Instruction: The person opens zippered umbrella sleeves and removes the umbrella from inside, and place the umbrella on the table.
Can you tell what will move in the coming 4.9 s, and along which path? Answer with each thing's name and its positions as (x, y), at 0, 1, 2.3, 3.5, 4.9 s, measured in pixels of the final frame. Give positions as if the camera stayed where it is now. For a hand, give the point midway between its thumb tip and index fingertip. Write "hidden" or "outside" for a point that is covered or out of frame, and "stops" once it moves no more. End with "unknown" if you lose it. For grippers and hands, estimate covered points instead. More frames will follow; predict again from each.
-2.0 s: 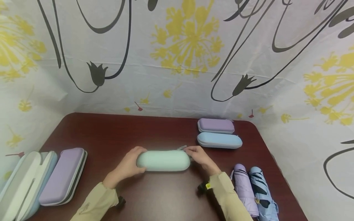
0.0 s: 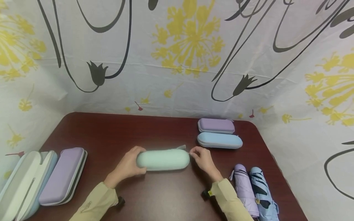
left hand: (149, 161) (150, 161) (150, 168) (160, 177) (167, 174)
right hand: (193, 153) (196, 162) (191, 161) (182, 164) (181, 176)

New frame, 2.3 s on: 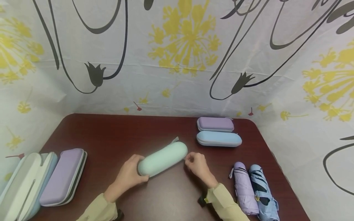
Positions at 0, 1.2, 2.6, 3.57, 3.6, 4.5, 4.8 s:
left hand: (150, 168) (159, 176) (166, 173) (160, 152) (161, 150) (165, 145) (161, 146)
right hand: (190, 160) (182, 163) (180, 175) stops

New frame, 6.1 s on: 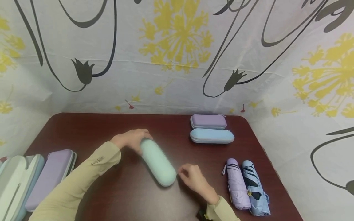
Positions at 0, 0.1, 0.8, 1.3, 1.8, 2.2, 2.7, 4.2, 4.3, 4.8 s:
left hand: (151, 147) (150, 147) (149, 150) (147, 150) (147, 151) (146, 155) (146, 156) (145, 158) stops
right hand: (182, 174) (182, 173) (183, 174) (184, 177) (186, 175) (190, 167) (188, 169) (174, 169) (171, 170) (159, 171)

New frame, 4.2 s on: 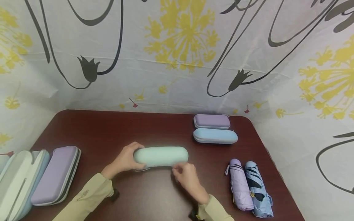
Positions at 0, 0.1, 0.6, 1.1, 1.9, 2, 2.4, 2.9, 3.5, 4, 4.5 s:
left hand: (149, 157) (149, 157) (149, 157) (149, 157) (145, 150) (146, 148) (152, 141) (160, 137) (165, 143) (166, 155) (163, 155)
right hand: (177, 169) (174, 169) (163, 170) (172, 157) (184, 163) (184, 166) (177, 179) (169, 183) (170, 177) (175, 172) (175, 170)

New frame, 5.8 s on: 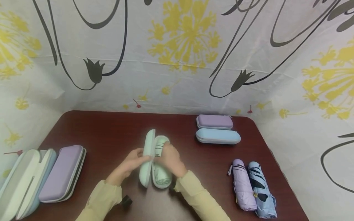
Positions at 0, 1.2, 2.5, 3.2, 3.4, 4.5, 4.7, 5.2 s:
mint green zippered case: (153, 160) (142, 164) (97, 166) (95, 166) (94, 166) (89, 166) stops
mint green folded umbrella: (162, 162) (176, 161) (231, 183) (242, 189) stops
lavender folded umbrella: (243, 185) (243, 185) (243, 185) (257, 184) (257, 184) (257, 187) stops
blue and black folded umbrella: (262, 190) (262, 190) (262, 190) (275, 191) (275, 191) (279, 193) stops
left hand: (153, 154) (139, 157) (99, 163) (97, 161) (96, 160) (115, 143) (134, 140) (168, 134)
right hand: (162, 153) (180, 150) (234, 173) (243, 177) (243, 177) (244, 164) (243, 161) (244, 149)

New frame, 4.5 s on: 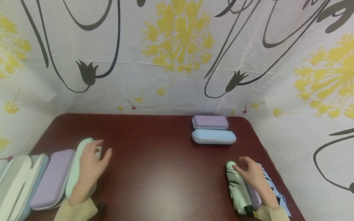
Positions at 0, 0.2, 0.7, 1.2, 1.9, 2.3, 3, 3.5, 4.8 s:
light blue zippered case: (214, 136) (214, 136) (214, 136) (214, 136) (214, 136) (214, 137) (195, 142) (174, 147) (165, 155)
left hand: (109, 146) (129, 143) (164, 135) (187, 134) (198, 134) (199, 135) (179, 139) (158, 145) (152, 155)
right hand: (239, 164) (238, 161) (240, 149) (238, 139) (235, 135) (235, 136) (216, 142) (197, 147) (187, 146)

